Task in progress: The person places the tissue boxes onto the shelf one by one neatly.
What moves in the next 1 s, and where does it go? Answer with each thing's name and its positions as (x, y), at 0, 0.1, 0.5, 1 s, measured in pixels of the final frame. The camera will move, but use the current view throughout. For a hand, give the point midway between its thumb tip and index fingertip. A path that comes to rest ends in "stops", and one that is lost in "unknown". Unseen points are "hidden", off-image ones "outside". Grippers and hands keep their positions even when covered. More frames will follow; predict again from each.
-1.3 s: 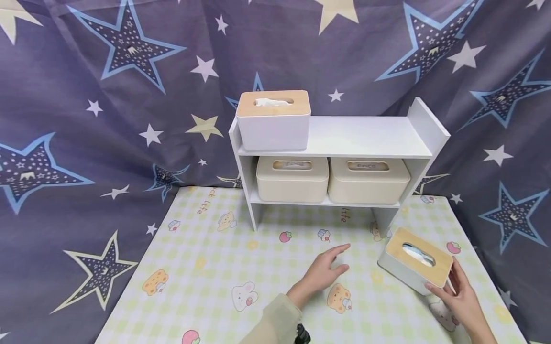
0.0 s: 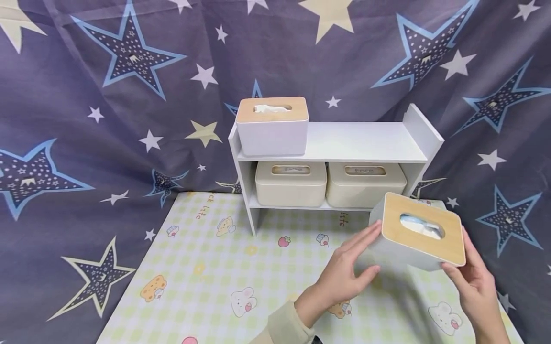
white tissue box with wooden lid: (418, 234) (418, 225) (406, 171) (377, 126)
left hand: (371, 245) (371, 241) (358, 202) (339, 144)
right hand: (440, 244) (444, 236) (438, 174) (401, 127)

